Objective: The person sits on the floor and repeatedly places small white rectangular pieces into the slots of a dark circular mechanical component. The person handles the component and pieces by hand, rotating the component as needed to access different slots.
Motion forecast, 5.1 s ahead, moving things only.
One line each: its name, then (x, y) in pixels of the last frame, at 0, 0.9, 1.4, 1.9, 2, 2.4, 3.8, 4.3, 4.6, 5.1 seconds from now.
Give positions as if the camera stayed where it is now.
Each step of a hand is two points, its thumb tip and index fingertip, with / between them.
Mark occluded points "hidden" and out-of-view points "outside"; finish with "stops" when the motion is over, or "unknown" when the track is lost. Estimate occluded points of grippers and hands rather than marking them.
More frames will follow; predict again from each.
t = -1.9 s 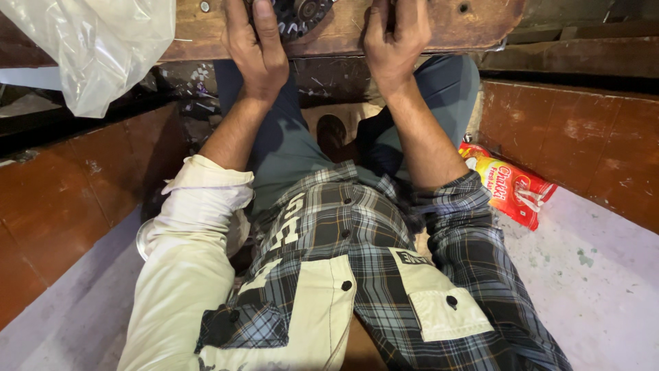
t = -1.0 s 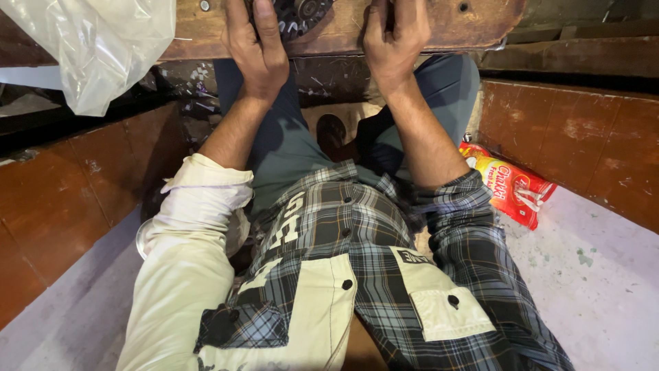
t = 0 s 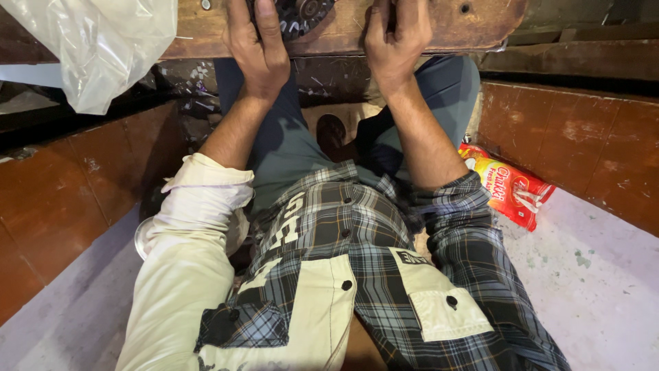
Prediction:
dark circular slotted stator: (298, 10) (297, 10) (297, 5) outside outside outside outside outside outside outside
left hand: (265, 4)/outside (264, 4)/outside (265, 1)/outside outside outside outside outside outside outside outside

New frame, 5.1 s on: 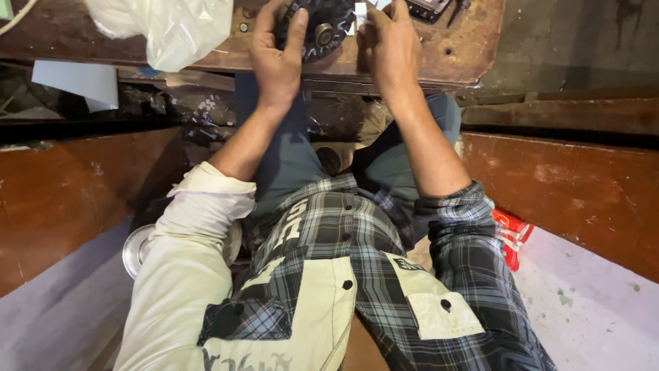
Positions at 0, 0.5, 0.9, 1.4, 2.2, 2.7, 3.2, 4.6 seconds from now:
small white rectangular piece: hidden (371, 13) (377, 14) (372, 9) (364, 1) (338, 19) (343, 21) hidden
left hand: (301, 16)/(295, 3) outside/(293, 1) (295, 2)/outside (280, 11)/(285, 0) (299, 16)/outside (336, 24)/(326, 21) (336, 29)/(325, 21) (286, 13)/(284, 6)
right hand: (366, 29)/(368, 12) (371, 18)/(381, 13) (381, 13)/(379, 5) (380, 29)/outside outside (347, 21)/(341, 12) (357, 22)/(352, 18) (375, 13)/(383, 6)

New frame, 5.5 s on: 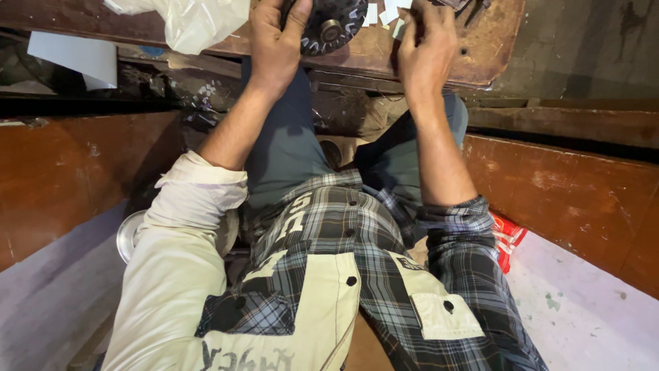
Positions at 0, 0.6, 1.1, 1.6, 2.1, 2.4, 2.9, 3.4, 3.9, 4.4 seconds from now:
dark circular slotted stator: (329, 21) (330, 20) (324, 30) (324, 30) (324, 30) (317, 27) (314, 29) (317, 29) (328, 21) (331, 25)
small white rectangular piece: hidden (389, 4) (355, 11) (342, 9) (338, 3) hidden hidden hidden hidden hidden
left hand: outside/(308, 4) (306, 4)/outside (338, 18)/(329, 11) outside/(335, 8) outside/(330, 1) outside/(311, 6) outside/(317, 6) outside outside/(310, 5) outside
right hand: (410, 17)/(414, 1) (396, 28)/(396, 5) (364, 18)/outside (340, 28)/(349, 10) (344, 8)/(348, 8) (337, 10)/(342, 13) (325, 8)/outside (327, 10)/outside (395, 18)/(400, 6) (394, 15)/(393, 11)

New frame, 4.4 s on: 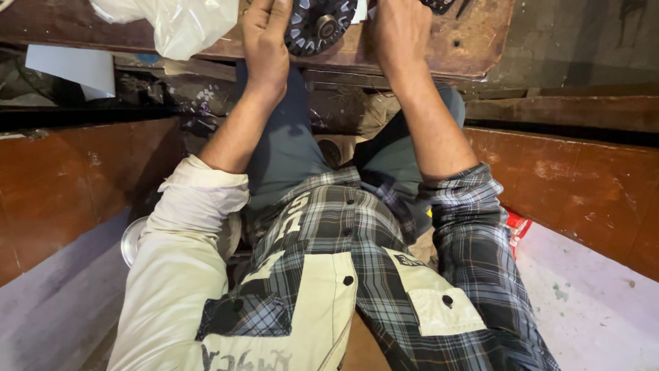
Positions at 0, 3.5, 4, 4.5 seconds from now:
left hand: outside outside outside/(312, 1) outside/(312, 0)

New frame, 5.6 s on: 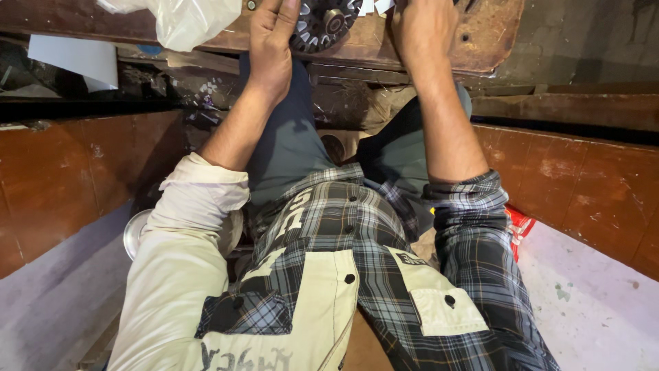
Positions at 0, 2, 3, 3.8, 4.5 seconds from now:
dark circular slotted stator: (324, 19) (339, 8) (334, 10) (338, 9) (330, 12)
translucent plastic bag: (180, 19) outside hidden outside outside
left hand: (292, 0)/outside (308, 35)/(300, 7) (308, 34)/(302, 8) (304, 13)/outside (295, 13)/outside
right hand: (415, 10)/(412, 4) outside unknown

